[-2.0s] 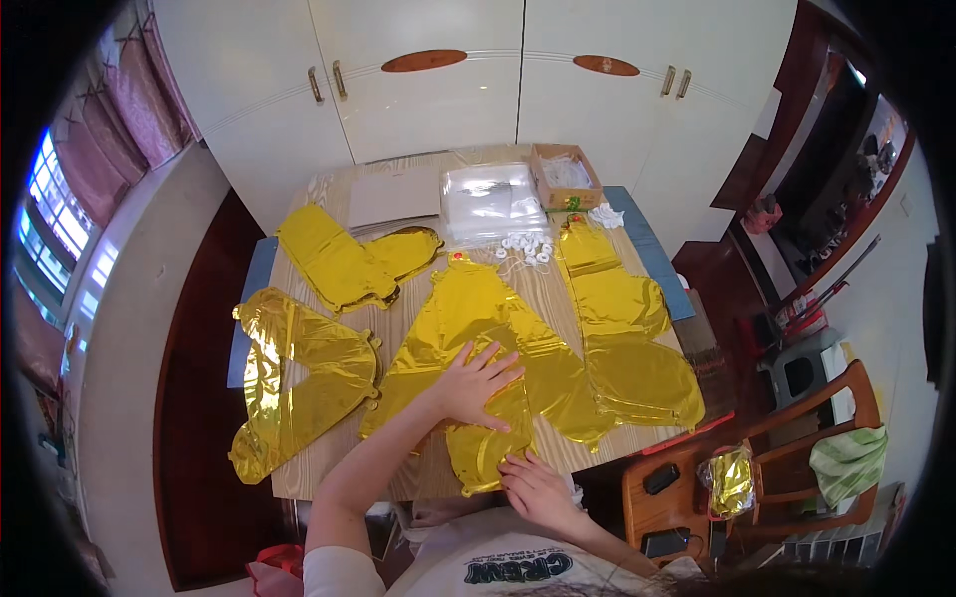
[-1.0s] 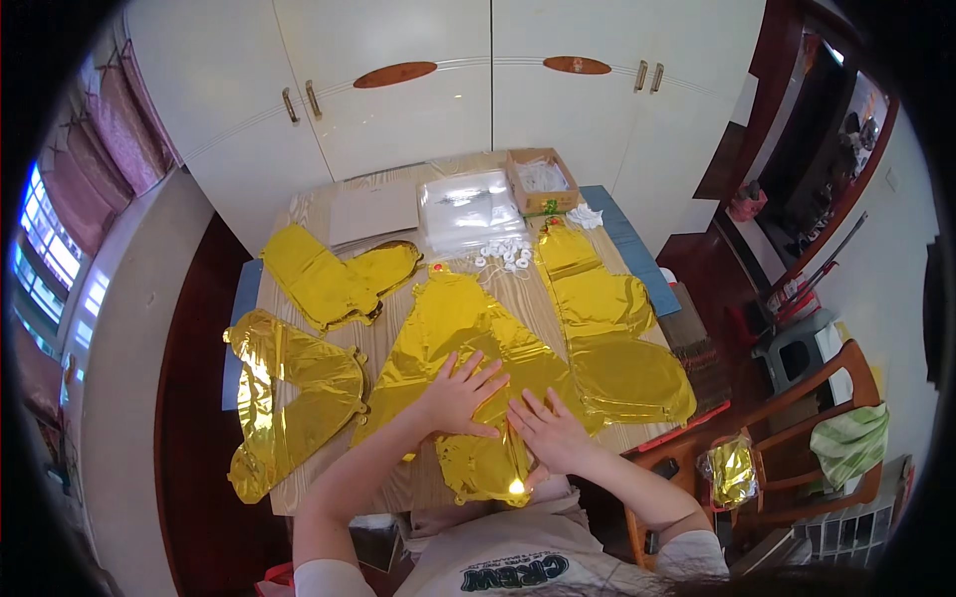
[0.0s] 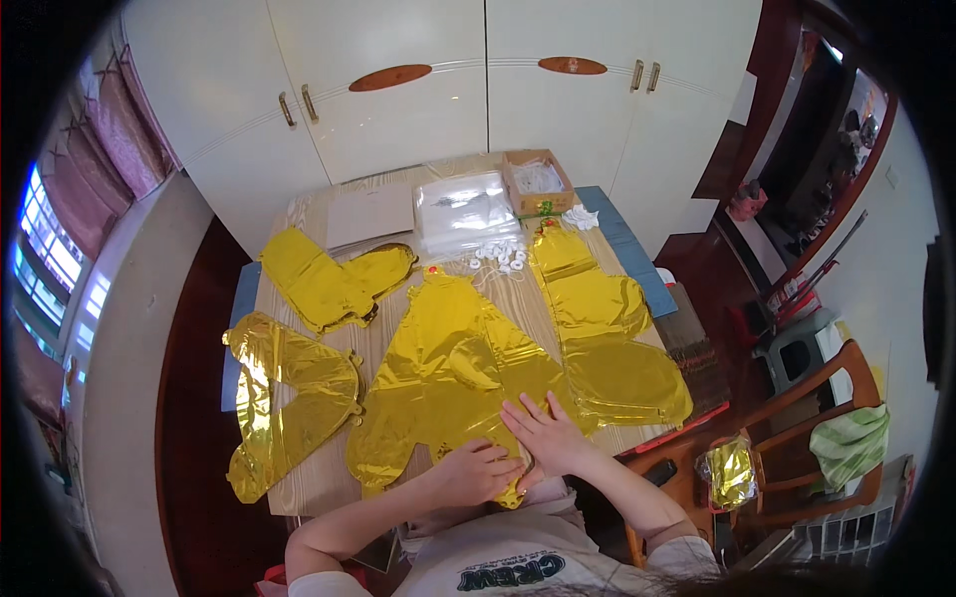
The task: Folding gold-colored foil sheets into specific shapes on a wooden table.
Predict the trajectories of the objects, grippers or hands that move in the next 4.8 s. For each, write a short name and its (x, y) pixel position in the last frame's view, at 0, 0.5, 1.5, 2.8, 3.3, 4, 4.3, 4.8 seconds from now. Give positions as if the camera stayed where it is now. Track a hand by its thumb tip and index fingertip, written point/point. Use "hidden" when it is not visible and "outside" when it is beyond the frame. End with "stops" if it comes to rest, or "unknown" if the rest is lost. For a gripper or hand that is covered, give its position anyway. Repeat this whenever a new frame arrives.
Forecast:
left hand: (504, 485)/(516, 472) (503, 481)/(514, 459) (500, 434)/(503, 377) (487, 405)/(482, 367) (468, 369)/(456, 371) (467, 380)/(451, 381) (467, 380)/(452, 375) (500, 414)/(510, 391)
right hand: (523, 490)/(506, 412) (526, 493)/(506, 412) (519, 475)/(507, 409) (496, 411)/(504, 391) (510, 403)/(495, 382) (533, 424)/(510, 415) stops

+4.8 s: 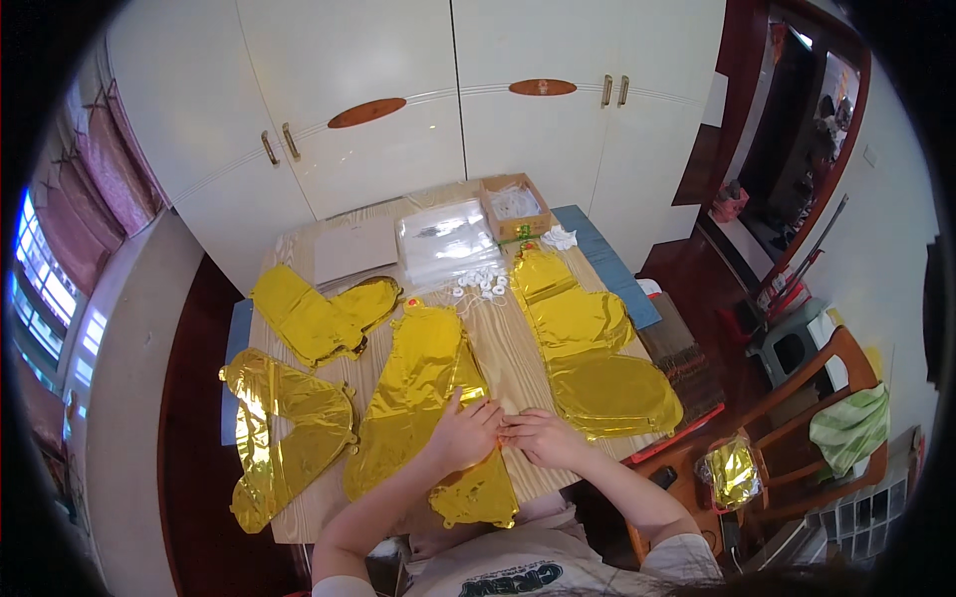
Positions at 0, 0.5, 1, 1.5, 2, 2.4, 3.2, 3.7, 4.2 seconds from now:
left hand: (492, 435)/(501, 412) (490, 410)/(485, 383) (480, 359)/(473, 341) (487, 386)/(463, 321) (496, 415)/(470, 345) (487, 381)/(462, 317) (466, 317)/(439, 280) (490, 392)/(472, 350) (493, 392)/(472, 349)

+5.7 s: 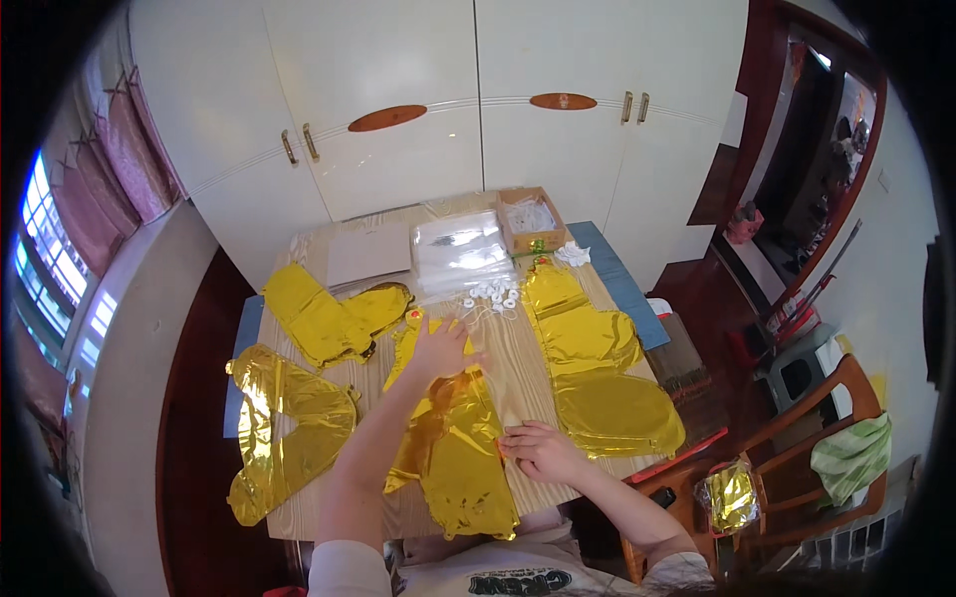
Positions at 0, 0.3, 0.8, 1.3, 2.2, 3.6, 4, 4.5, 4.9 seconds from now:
left hand: (482, 357)/(462, 326) (425, 400)/(403, 384) (432, 479)/(410, 420) (446, 475)/(423, 416) (380, 498)/(344, 480) (453, 447)/(432, 414) (459, 452)/(436, 409) (437, 442)/(424, 404) (431, 425)/(428, 395)
right hand: (521, 460)/(506, 451) (529, 463)/(514, 456) (496, 420)/(500, 388) (494, 425)/(499, 391) (471, 438)/(459, 411) (477, 434)/(475, 424) (478, 440)/(474, 436) stops

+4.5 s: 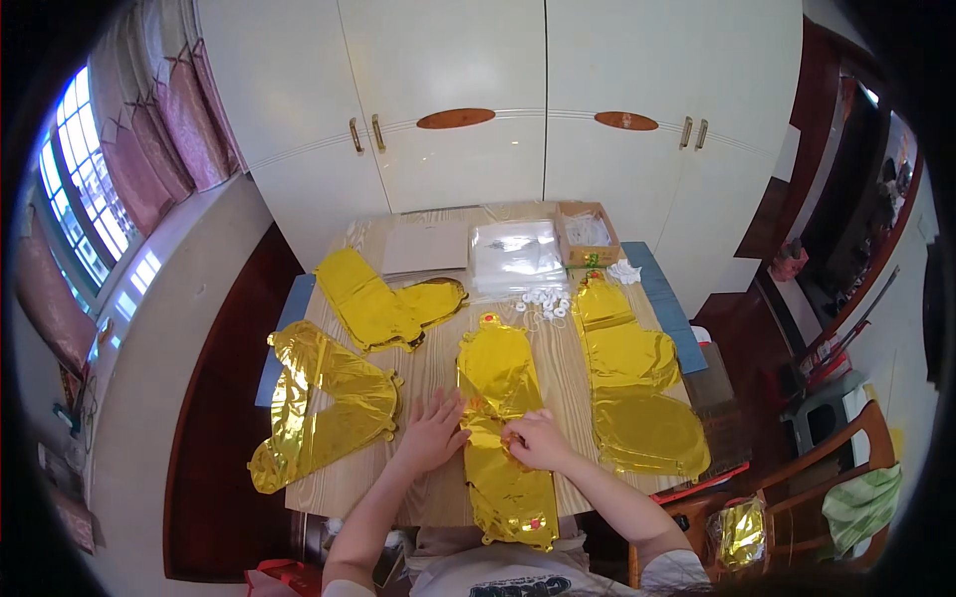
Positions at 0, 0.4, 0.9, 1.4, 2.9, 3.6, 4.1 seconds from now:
left hand: (470, 438)/(463, 399) (467, 420)/(468, 391) (461, 412)/(469, 389) (460, 390)/(467, 367) (464, 459)/(466, 435) (477, 459)/(482, 422) (484, 466)/(490, 430)
right hand: (512, 442)/(508, 438) (513, 444)/(509, 438) (483, 485)/(470, 468) (488, 494)/(472, 481) (492, 408)/(507, 407) (535, 432)/(530, 427) (522, 449)/(522, 426)

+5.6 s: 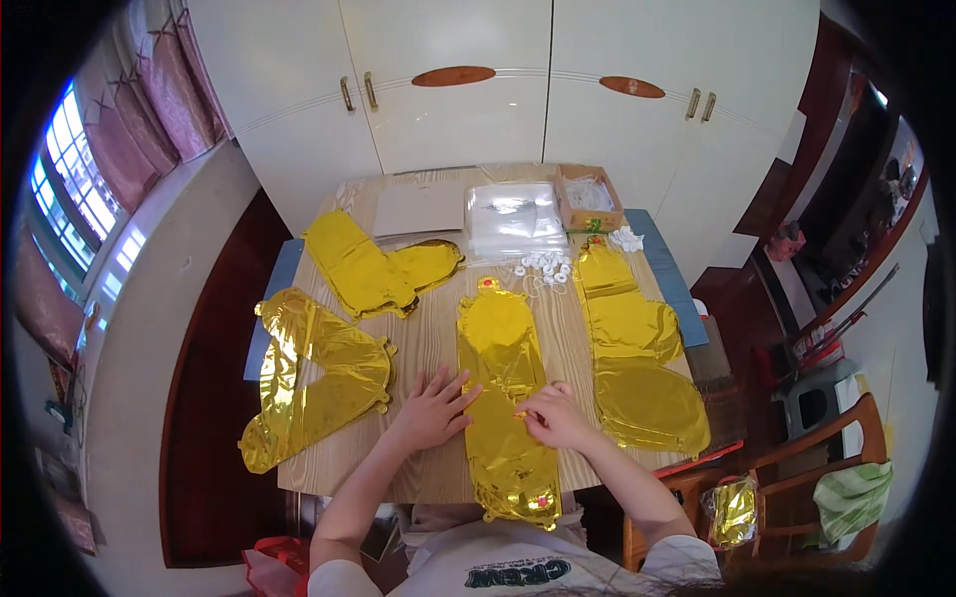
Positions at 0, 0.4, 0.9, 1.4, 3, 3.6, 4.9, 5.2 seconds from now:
left hand: (469, 421)/(476, 386) (476, 434)/(480, 394) (474, 460)/(474, 398) (488, 431)/(477, 376) unknown
right hand: (530, 418)/(520, 412) (532, 419)/(523, 415) (531, 418)/(521, 413) (529, 418)/(523, 415) (490, 473)/(465, 457) (489, 477)/(464, 461) (525, 321)/(524, 304) (523, 323)/(522, 305)

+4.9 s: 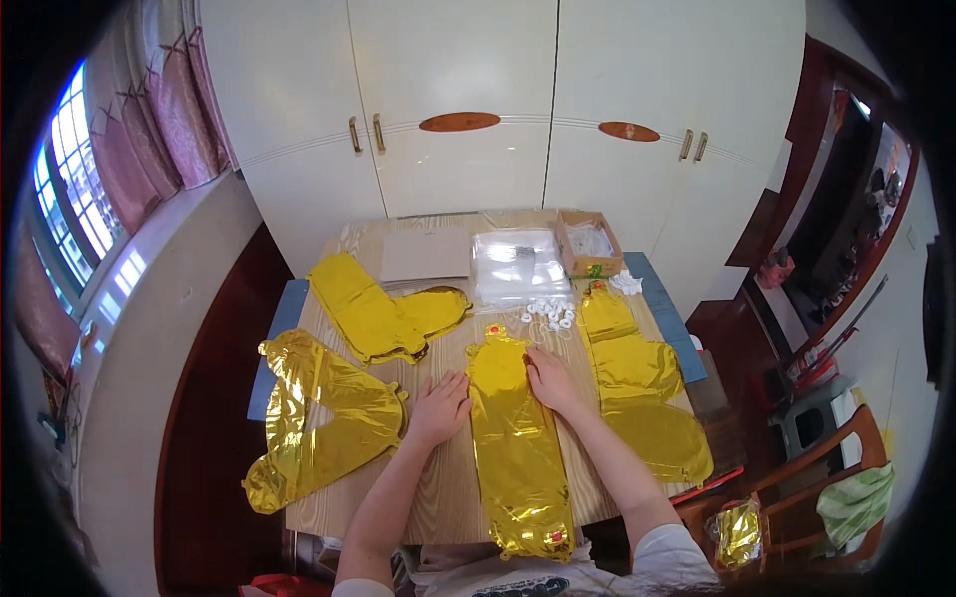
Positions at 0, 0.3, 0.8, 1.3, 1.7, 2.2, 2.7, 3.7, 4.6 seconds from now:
left hand: (468, 401)/(464, 378) (469, 402)/(463, 379) (472, 407)/(464, 375) (483, 432)/(473, 384) (487, 480)/(495, 430) (458, 374)/(456, 360) (473, 273)/(463, 266) (457, 273)/(456, 274) (454, 286)/(448, 276)
right hand: (532, 365)/(530, 349) (529, 367)/(527, 350) (544, 357)/(540, 340) (535, 448)/(531, 420) (534, 447)/(530, 419) (538, 447)/(534, 417) stops

